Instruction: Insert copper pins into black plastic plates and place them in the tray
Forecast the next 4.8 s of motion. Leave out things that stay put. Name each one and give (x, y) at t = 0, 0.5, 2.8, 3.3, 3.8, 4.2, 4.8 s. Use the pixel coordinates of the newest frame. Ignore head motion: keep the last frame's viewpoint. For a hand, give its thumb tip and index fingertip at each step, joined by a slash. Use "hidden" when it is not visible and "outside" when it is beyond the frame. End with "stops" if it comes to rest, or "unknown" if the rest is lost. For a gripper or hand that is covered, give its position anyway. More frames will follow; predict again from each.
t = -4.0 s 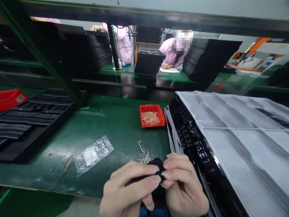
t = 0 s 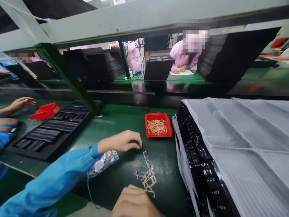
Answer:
black plastic plate: hidden hidden hidden hidden hidden (139, 162) (134, 173)
copper pin: hidden (137, 156) (153, 182) (156, 172) (159, 164) (161, 159) (142, 166)
left hand: (140, 147)/(140, 147) (130, 149)/(131, 156) (159, 195)/(180, 143) unknown
right hand: outside (134, 179)/(133, 188) (168, 175)/(149, 170) unknown

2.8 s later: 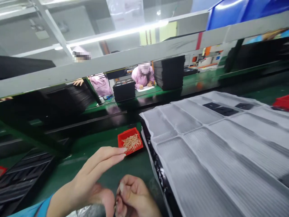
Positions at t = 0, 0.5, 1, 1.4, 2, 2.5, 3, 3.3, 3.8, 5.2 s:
black plastic plate: hidden outside (232, 141) (98, 188) (103, 204) (103, 206) (102, 207) (102, 208) (103, 207) (103, 210)
copper pin: (116, 202) (122, 190) (126, 181) (129, 176) (113, 192) (111, 196) (108, 199) (109, 199) (110, 197) hidden
left hand: (117, 211)/(123, 155) outside/(275, 171) (229, 146)/(218, 147) (98, 187)/(92, 189) (102, 207)/(103, 207) (103, 211)/(105, 206) (101, 213)/(104, 207) (102, 212)/(104, 209) (102, 212)/(105, 207) (100, 201)/(100, 215)

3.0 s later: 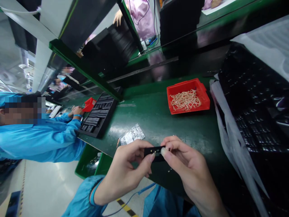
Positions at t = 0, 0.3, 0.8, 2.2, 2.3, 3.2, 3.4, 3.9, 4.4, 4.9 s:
black plastic plate: (154, 153) (155, 154) (156, 154) (156, 156) (155, 155) (147, 158) (150, 152) (156, 160) (167, 166) (152, 179)
left hand: (153, 155)/(156, 152) (154, 156)/(156, 154) (154, 155)/(157, 153) (151, 146)/(152, 156) (149, 145)/(150, 154) (156, 152)/(144, 156) (143, 136)/(142, 150) (144, 147)/(151, 159) (160, 173)/(165, 170) (156, 187)/(164, 187)
right hand: (163, 150)/(166, 158) (163, 149)/(166, 157) (164, 148)/(167, 155) (163, 150)/(164, 156) (163, 151)/(164, 153) (165, 166)/(160, 177) (163, 157)/(163, 166) (171, 156)/(163, 154) (185, 158)/(175, 169) (175, 180)/(170, 183)

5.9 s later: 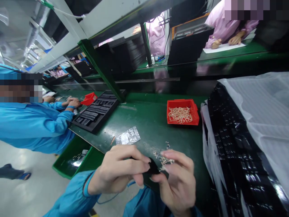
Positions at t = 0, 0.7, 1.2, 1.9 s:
black plastic plate: (150, 169) (165, 176) (155, 179) (161, 179)
left hand: (146, 180)/(151, 174) (158, 177)/(169, 177) (156, 190)/(158, 191) (153, 182)/(163, 181)
right hand: (159, 171)/(162, 171) (176, 169)/(168, 172) (172, 186)/(171, 182) (173, 177)/(168, 180)

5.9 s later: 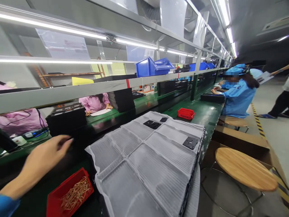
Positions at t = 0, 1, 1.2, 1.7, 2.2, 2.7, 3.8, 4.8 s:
black plastic plate: (190, 143) (117, 132) outside outside outside outside outside outside

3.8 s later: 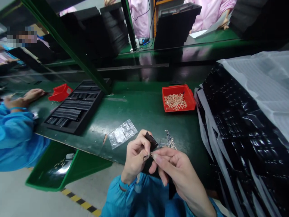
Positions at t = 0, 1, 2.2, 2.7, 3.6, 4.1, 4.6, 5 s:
black plastic plate: (150, 143) (147, 140) (144, 125) (165, 141) (170, 142) (171, 145) (167, 151) (163, 161)
copper pin: (148, 156) (155, 145) (168, 144) (178, 137) (183, 136) hidden hidden hidden
left hand: (152, 152)/(146, 157) (151, 148)/(154, 144) (152, 137)/(150, 127) (173, 145)/(171, 141) (179, 143)/(181, 136) (169, 137)/(178, 145) (163, 141)/(171, 153) (175, 164)/(171, 159)
right hand: (153, 154)/(150, 160) (155, 147)/(152, 153) (175, 139)/(170, 146) (176, 137)/(174, 142) (179, 135)/(177, 141) (180, 144)/(183, 140) (190, 155)/(185, 162) (200, 175)/(197, 189)

